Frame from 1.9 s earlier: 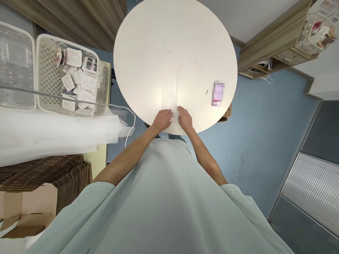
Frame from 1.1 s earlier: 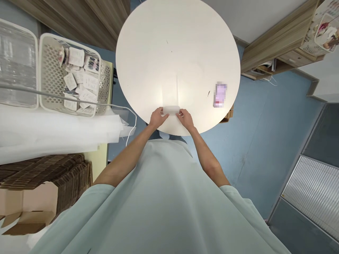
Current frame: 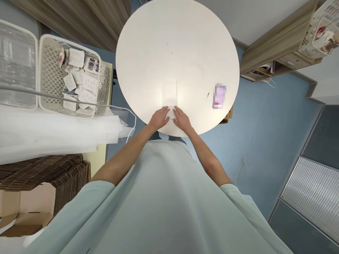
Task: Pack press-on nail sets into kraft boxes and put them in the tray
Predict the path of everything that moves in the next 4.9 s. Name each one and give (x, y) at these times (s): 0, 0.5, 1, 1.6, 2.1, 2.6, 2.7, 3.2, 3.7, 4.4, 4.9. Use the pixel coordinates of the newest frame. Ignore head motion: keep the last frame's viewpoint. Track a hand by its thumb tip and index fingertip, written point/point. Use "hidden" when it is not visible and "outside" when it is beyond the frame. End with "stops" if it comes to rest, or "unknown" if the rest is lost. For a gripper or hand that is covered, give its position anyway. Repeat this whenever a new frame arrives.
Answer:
white foam-wrapped nail set: (170, 104) (170, 109) (170, 104) (170, 108) (170, 118) (170, 111) (170, 111) (166, 109) (145, 107) (142, 107) (142, 107)
left hand: (169, 117)/(171, 110) (168, 121)/(168, 114) (168, 110)/(165, 110) (168, 119)/(171, 111) (167, 127)/(168, 119) (167, 114)/(163, 116) (167, 114)/(162, 115) (166, 116)/(162, 114) (140, 115)/(141, 110) (125, 128)/(127, 123) (99, 161)/(98, 157)
right hand: (174, 118)/(171, 110) (173, 121)/(173, 115) (175, 110)/(176, 110) (174, 120)/(170, 111) (172, 127)/(171, 121) (175, 113)/(177, 110) (175, 112)/(176, 107) (170, 115)/(169, 110) (147, 116)/(149, 109) (144, 124)/(146, 124) (129, 140)/(131, 138)

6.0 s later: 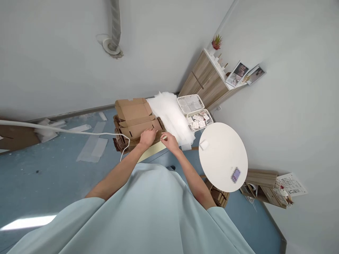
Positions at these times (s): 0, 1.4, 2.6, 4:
small kraft mailer box: (158, 128) (206, 120) (221, 156) (215, 158)
left hand: (156, 131)/(156, 133) (210, 127)/(214, 127) (212, 165)/(214, 168) (206, 157)/(208, 154)
right hand: (162, 139)/(161, 140) (215, 146)/(214, 146) (233, 169)/(232, 170) (210, 170)/(217, 162)

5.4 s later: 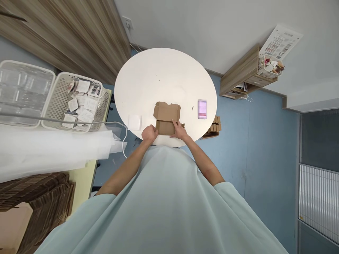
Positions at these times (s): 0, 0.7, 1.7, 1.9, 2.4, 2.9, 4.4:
white foam-wrapped nail set: (135, 122) (135, 122) (135, 122) (135, 122) (135, 122) (134, 121) (170, 125)
left hand: (156, 130)/(155, 130) (155, 130)/(155, 130) (157, 132)/(156, 132) (158, 132)/(158, 132) (162, 128)/(159, 129) (140, 122)/(130, 122) (167, 128)/(166, 126)
right hand: (170, 138)/(172, 119) (184, 131)/(185, 129) (177, 130)/(177, 131) (179, 129)/(179, 129) (182, 126)/(183, 128) (182, 125)/(183, 127) (173, 127)/(177, 124)

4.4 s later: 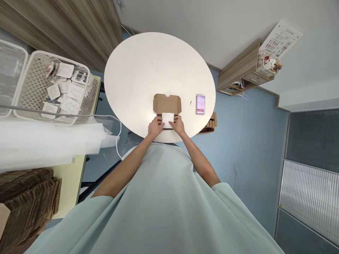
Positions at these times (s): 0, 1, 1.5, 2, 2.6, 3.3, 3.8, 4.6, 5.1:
small kraft mailer box: (167, 111) (167, 113) (167, 106) (167, 112) (165, 120) stops
left hand: (164, 123)/(162, 121) (156, 109)/(149, 103) (159, 103)/(152, 93) (161, 112)/(151, 98) (156, 123)/(150, 109) (155, 131)/(155, 121) (155, 134)/(156, 128) (154, 133)/(155, 127) (155, 129)/(154, 123)
right hand: (170, 122)/(174, 118) (177, 108)/(182, 104) (175, 100)/(179, 97) (176, 112)/(179, 105) (175, 126)/(179, 115) (175, 133)/(175, 125) (174, 133)/(173, 128) (176, 133)/(175, 130) (174, 128)/(174, 127)

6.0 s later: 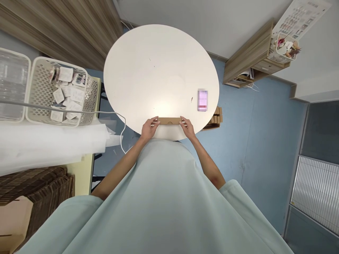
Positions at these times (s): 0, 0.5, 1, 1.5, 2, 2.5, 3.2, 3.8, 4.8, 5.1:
small kraft mailer box: (169, 121) (169, 120) (169, 127) (173, 136) (194, 150) (207, 145) (217, 128) (205, 122) (214, 119) (214, 119)
left hand: (160, 121)/(158, 117) (159, 118)/(158, 117) (160, 132)/(158, 128) (163, 143)/(162, 138) (184, 155)/(184, 149) (198, 147)/(197, 143) (217, 132)/(214, 130) (205, 124)/(206, 123) (221, 125)/(218, 125) (232, 123)/(227, 123)
right hand: (180, 121)/(180, 117) (179, 119)/(179, 116) (179, 133)/(179, 129) (181, 142)/(183, 141) (201, 163)/(203, 159) (214, 155)/(214, 152) (218, 132)/(219, 131) (205, 124)/(206, 123) (220, 127)/(220, 125) (229, 128)/(228, 126)

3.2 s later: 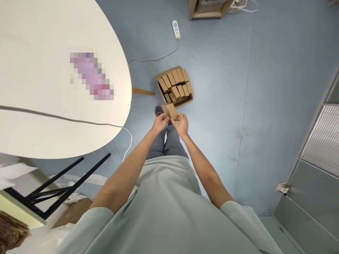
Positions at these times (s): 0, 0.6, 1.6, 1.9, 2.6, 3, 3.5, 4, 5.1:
small kraft mailer box: (171, 111) (169, 99) (171, 95) (171, 95) hidden hidden hidden hidden hidden
left hand: (169, 118)/(169, 114) (169, 102)/(171, 101) (169, 107)/(168, 108) (158, 112)/(160, 110) (40, 196)/(65, 167) outside outside outside outside
right hand: (171, 118)/(174, 115) (169, 103)/(172, 101) (173, 109)/(175, 106) (171, 114)/(171, 110) (101, 161)/(105, 156) (13, 219)/(31, 202) outside outside outside

